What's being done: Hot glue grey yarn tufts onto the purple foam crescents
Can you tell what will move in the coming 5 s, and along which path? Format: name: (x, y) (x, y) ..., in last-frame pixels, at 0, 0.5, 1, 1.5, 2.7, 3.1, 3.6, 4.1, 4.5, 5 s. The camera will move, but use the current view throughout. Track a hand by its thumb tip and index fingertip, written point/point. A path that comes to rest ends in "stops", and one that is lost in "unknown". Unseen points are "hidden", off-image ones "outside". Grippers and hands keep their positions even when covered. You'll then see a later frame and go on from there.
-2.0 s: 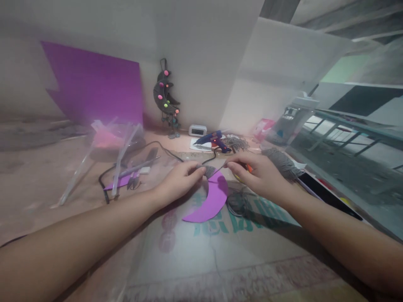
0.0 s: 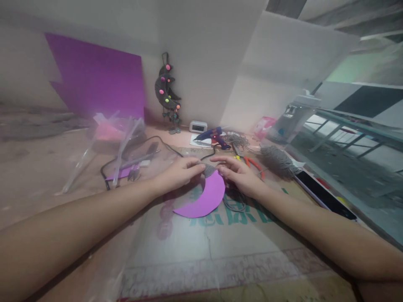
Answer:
purple foam crescent: (213, 192) (214, 191) (213, 197) (215, 192) (222, 191) stops
left hand: (206, 167)/(200, 177) (206, 167)/(199, 177) (208, 171)/(201, 180) (207, 166)/(199, 176) (209, 171)/(209, 167) (209, 173)/(206, 177) (207, 168)/(206, 173) (205, 163)/(207, 156) (207, 169)/(206, 173) (206, 166)/(206, 173)
right hand: (219, 169)/(212, 161) (217, 169)/(215, 168) (216, 169)/(219, 171) (220, 163)/(219, 157) (217, 173)/(226, 182) stops

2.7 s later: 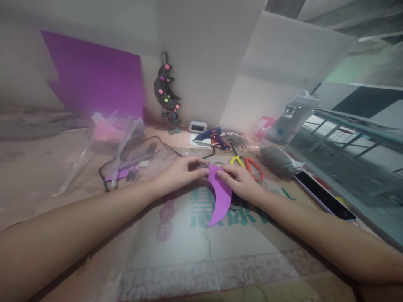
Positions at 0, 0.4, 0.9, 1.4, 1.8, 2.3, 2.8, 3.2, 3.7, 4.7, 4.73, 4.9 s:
purple foam crescent: (222, 191) (221, 194) (220, 193) (221, 193) (221, 194) (221, 194) (221, 191) (222, 182) stops
left hand: (208, 171)/(208, 167) (209, 173)/(206, 178) (206, 168)/(206, 173) (205, 164)/(207, 156) (206, 169)/(206, 174) (206, 167)/(206, 173) (205, 166)/(203, 175) (203, 160)/(199, 172) (205, 165)/(206, 156) stops
right hand: (217, 173)/(226, 183) (215, 175)/(225, 184) (215, 175)/(227, 184) (216, 174)/(225, 183) (215, 175)/(225, 184) (215, 175)/(225, 184) (216, 173)/(226, 182) (221, 165)/(231, 177) stops

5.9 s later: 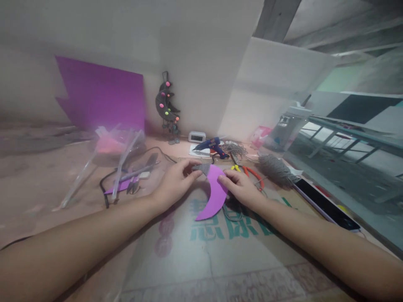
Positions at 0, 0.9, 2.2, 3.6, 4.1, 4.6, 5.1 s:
purple foam crescent: (217, 190) (220, 165) (214, 161) (221, 177) (221, 177) (222, 178) (217, 163)
blue hot glue gun: (211, 145) (211, 145) (211, 145) hidden (216, 139) (224, 134) (261, 164)
left hand: (199, 171)/(201, 165) (202, 172)/(201, 179) (192, 161)/(188, 175) (203, 175)/(198, 186) (204, 176)/(197, 186) (204, 176)/(197, 187) (197, 166)/(192, 179)
right hand: (218, 177)/(224, 186) (228, 169)/(228, 184) (221, 179)/(209, 165) unknown

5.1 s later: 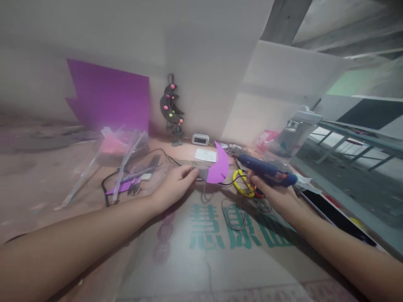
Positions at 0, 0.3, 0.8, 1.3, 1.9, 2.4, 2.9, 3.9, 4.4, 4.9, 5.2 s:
blue hot glue gun: (266, 170) (247, 188) (245, 190) (242, 192) (241, 193) (242, 193) (241, 193) (243, 190) stops
right hand: (251, 175)/(249, 177) (235, 195)/(235, 193) (234, 196)/(241, 196) (231, 197)/(238, 198) (230, 198)/(239, 199) (230, 197)/(238, 200) (230, 197)/(239, 199) (232, 194)/(238, 196) (233, 189)/(230, 181) unknown

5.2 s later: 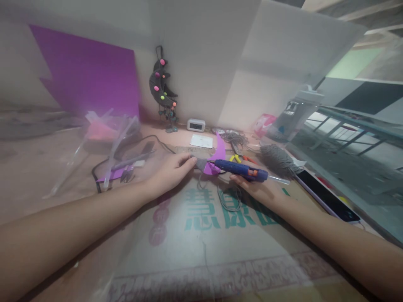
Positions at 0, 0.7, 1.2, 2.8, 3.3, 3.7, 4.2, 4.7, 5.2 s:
purple foam crescent: (218, 155) (218, 163) (219, 151) (218, 152) (215, 142) (224, 156) (225, 184) (226, 184) (229, 193)
blue hot glue gun: (241, 170) (244, 168) (248, 167) (220, 131) stops
grey yarn strand: (229, 198) (229, 198) (229, 199) (230, 197) (203, 170) (228, 201) (231, 203) (232, 202) (238, 205)
left hand: (197, 159)/(191, 171) (197, 159)/(192, 171) (194, 155)/(191, 169) (194, 156)/(189, 169) (192, 152)/(188, 166) (197, 163)/(190, 175) (200, 172)/(194, 182) (200, 171)/(193, 182) (202, 176)/(194, 187)

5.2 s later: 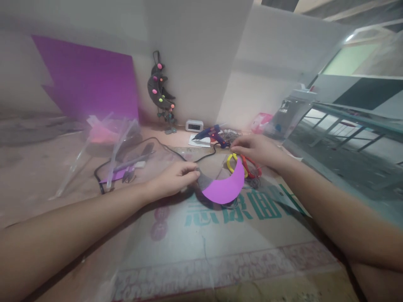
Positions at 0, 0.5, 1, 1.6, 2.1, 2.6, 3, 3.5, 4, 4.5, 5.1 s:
purple foam crescent: (227, 189) (218, 150) (219, 151) (214, 154) (213, 159) (216, 155) (216, 154) (215, 155) (215, 156) (216, 153) (212, 152)
grey yarn strand: (236, 201) (230, 193) (229, 196) stops
left hand: (201, 174)/(193, 184) (191, 155)/(189, 168) (201, 166)/(202, 164) (203, 167)/(206, 165) (202, 175)/(211, 168) (201, 168)/(203, 170) (208, 177)/(204, 177) (205, 172)/(199, 180) (198, 159)/(199, 160) (204, 172)/(200, 177) (203, 169)/(201, 174)
right hand: (232, 149)/(232, 153) (236, 134)/(230, 137) (220, 153)/(220, 161) (215, 160)/(214, 162) (213, 164)/(211, 164) (217, 160)/(216, 161) (217, 160)/(216, 162) (216, 161)/(214, 162) (217, 159)/(215, 160) (216, 159)/(214, 159) (210, 165)/(209, 172)

